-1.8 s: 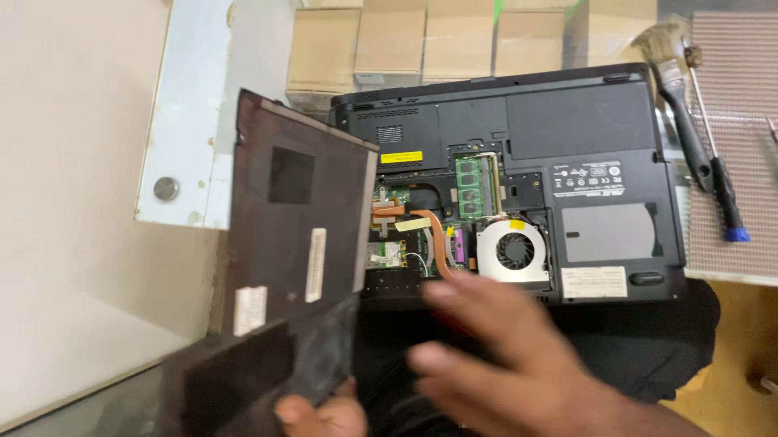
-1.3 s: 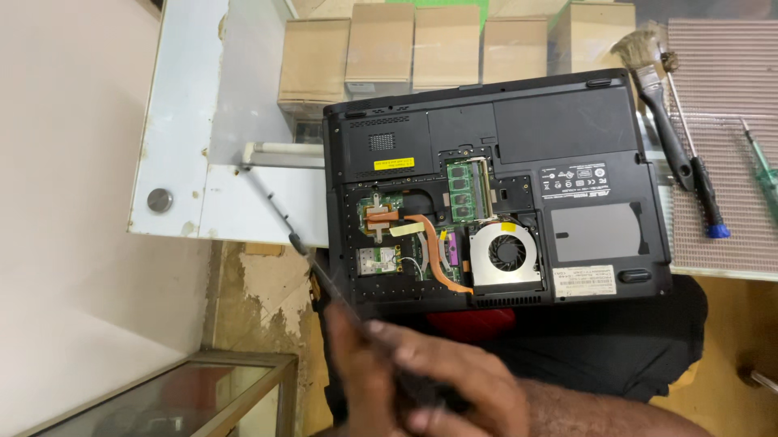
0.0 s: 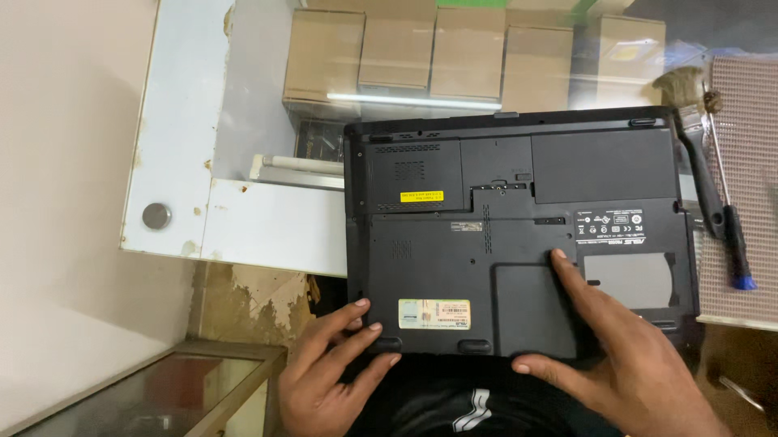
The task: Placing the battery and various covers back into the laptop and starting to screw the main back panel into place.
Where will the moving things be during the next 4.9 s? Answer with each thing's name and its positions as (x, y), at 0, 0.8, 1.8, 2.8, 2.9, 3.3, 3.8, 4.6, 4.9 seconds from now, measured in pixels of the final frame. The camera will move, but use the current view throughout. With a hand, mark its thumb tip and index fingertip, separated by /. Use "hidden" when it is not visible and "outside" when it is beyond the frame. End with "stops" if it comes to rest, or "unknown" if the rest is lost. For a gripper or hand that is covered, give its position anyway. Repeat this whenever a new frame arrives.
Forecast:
black ASUS laptop: (517, 231) (516, 230) (499, 226) (499, 221) (498, 221) (496, 223) (496, 224) (522, 223) (519, 216)
left hand: (396, 352)/(376, 327) (407, 344)/(392, 313) (387, 342)/(392, 331) (419, 367)/(403, 334) (418, 365)/(404, 334) (417, 364)/(405, 337) (424, 364)/(409, 332) (455, 357)/(433, 262) (467, 331)/(446, 233)
right hand: (525, 365)/(560, 246) (529, 359)/(552, 260) (526, 349)/(513, 298) (475, 357)/(474, 326) (475, 354)/(469, 324) (475, 345)/(471, 331) (478, 349)/(466, 333) (506, 351)/(516, 257) (490, 350)/(511, 241)

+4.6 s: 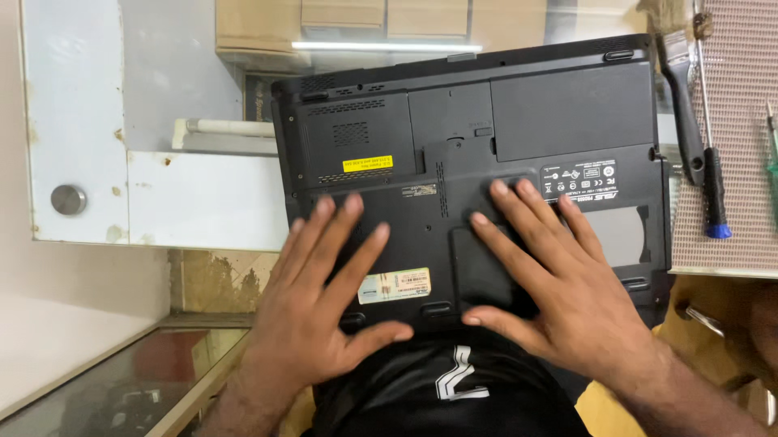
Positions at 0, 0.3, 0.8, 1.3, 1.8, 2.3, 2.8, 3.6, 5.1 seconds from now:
black laptop back panel: (430, 243) (431, 238) (428, 236) (432, 244) (431, 235) (430, 238) (422, 237) (434, 241) (456, 240)
black ASUS laptop: (474, 185) (473, 181) (469, 180) (475, 192) (471, 183) (469, 182) (462, 182) (480, 194) (507, 178)
left hand: (409, 333)/(382, 232) (424, 304)/(395, 199) (440, 280)/(410, 185) (453, 256)/(439, 174) (447, 241)/(433, 175) (450, 223)/(429, 136) (414, 217)/(405, 137) (439, 317)/(406, 203) (509, 235)/(527, 189)
right hand: (466, 321)/(475, 221) (449, 321)/(469, 203) (453, 316)/(464, 191) (435, 285)/(454, 168) (433, 291)/(440, 163) (442, 261)/(457, 140) (459, 279)/(478, 138) (460, 333)/(483, 224) (504, 319)/(525, 274)

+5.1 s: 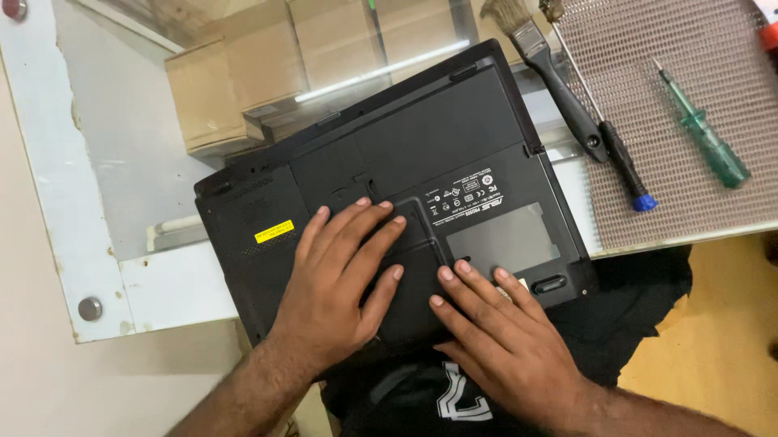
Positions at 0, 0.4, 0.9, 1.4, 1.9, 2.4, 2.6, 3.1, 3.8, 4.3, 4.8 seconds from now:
black ASUS laptop: (391, 212) (398, 205) (403, 203) (400, 200) (395, 205) (384, 212) (388, 214) (391, 212) (385, 219) (381, 219) (373, 217)
left hand: (399, 267)/(403, 221) (426, 269)/(410, 198) (428, 258)/(406, 210) (428, 252)/(414, 201) (414, 294)/(398, 240) (396, 292)/(362, 211) (385, 260)/(360, 195) (379, 261)/(352, 202) (372, 262)/(361, 218) (379, 355)/(378, 328) (380, 358)/(375, 332)
right hand: (437, 341)/(433, 297) (444, 338)/(430, 297) (444, 339)/(435, 292) (441, 342)/(433, 290) (439, 335)/(437, 292) (439, 345)/(431, 294) (436, 348)/(426, 296) (437, 338)/(428, 295) (439, 334)/(432, 298) (433, 327)/(424, 319) (432, 329)/(424, 328)

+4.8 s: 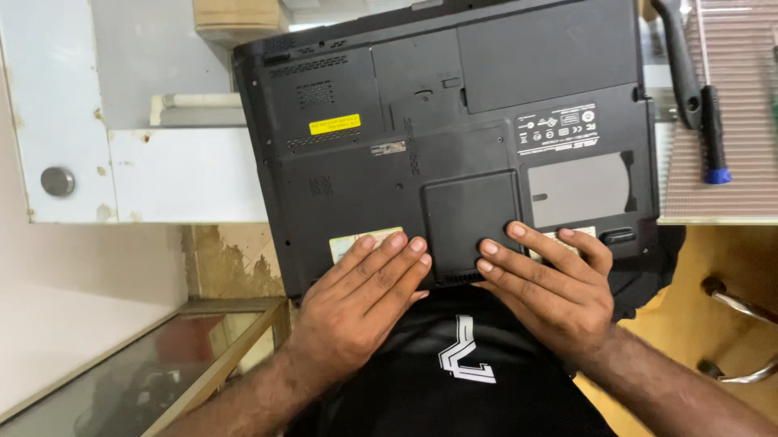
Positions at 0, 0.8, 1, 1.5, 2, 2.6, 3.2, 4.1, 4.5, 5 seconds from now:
black laptop back panel: (402, 200) (408, 207) (409, 204) (409, 208) (407, 205) (386, 207) (398, 211) (365, 204) (372, 208) (373, 209)
black ASUS laptop: (450, 137) (446, 146) (447, 143) (451, 143) (436, 146) (409, 153) (431, 150) (404, 134) (413, 141) (415, 141)
left hand: (425, 291)/(428, 261) (441, 296)/(450, 185) (441, 289)/(451, 187) (441, 271)/(461, 217) (379, 319)/(320, 292) (334, 304)/(304, 287) (340, 312)/(320, 258) (265, 341)/(304, 240) (254, 349)/(302, 245) (268, 337)/(303, 247)
right hand: (483, 271)/(480, 266) (479, 285)/(483, 193) (480, 279)/(484, 195) (484, 281)/(480, 219) (408, 318)/(397, 269) (352, 309)/(313, 290) (374, 307)/(321, 285) (319, 278)/(287, 183) (314, 274)/(270, 198) (307, 272)/(271, 197)

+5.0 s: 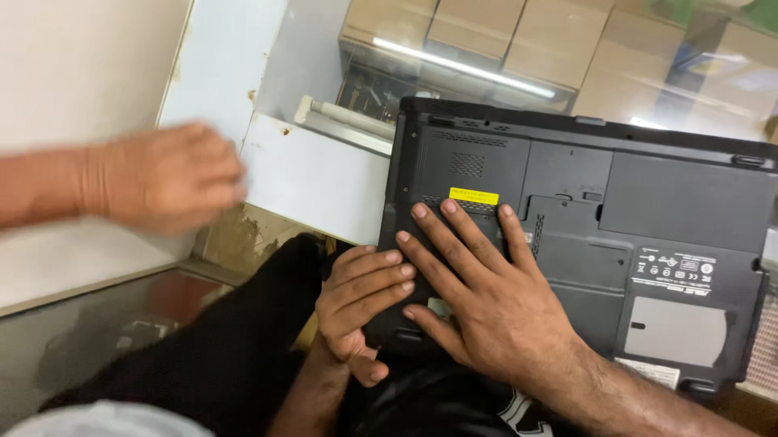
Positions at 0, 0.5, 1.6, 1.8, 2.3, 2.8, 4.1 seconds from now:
black ASUS laptop: (569, 245) (588, 247) (588, 253) (592, 255) (582, 255) (609, 265) (573, 258)
left hand: (377, 375)/(411, 290) (434, 369)/(442, 277) (535, 305)/(552, 224) (529, 313)/(548, 229) (473, 376)/(499, 296) (492, 390)/(504, 313) (570, 328)/(565, 207)
right hand: (407, 314)/(404, 236) (449, 337)/(474, 245) (545, 302)/(577, 225) (552, 312)/(585, 234) (532, 380)/(567, 308) (539, 377)/(556, 341) (517, 370)/(571, 288)

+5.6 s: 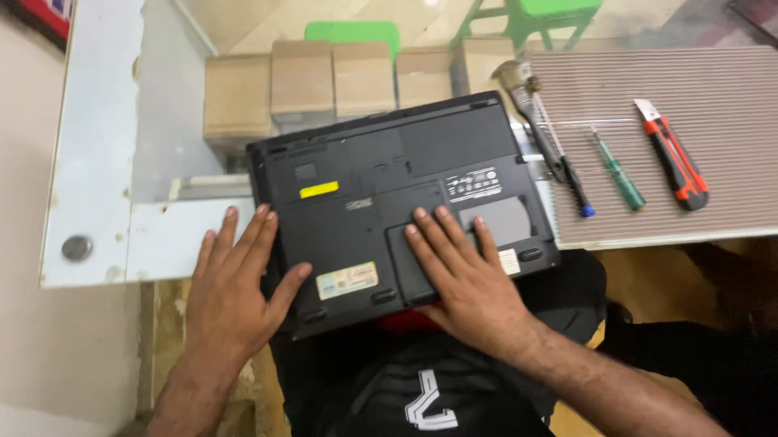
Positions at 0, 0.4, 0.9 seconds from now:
black ASUS laptop: (401, 209) (401, 200) (425, 202)
left hand: (303, 273)/(269, 216) (319, 290)/(303, 222) (311, 290)/(287, 233)
right hand: (414, 314)/(408, 231) (407, 340)/(402, 250) (470, 332)/(471, 279)

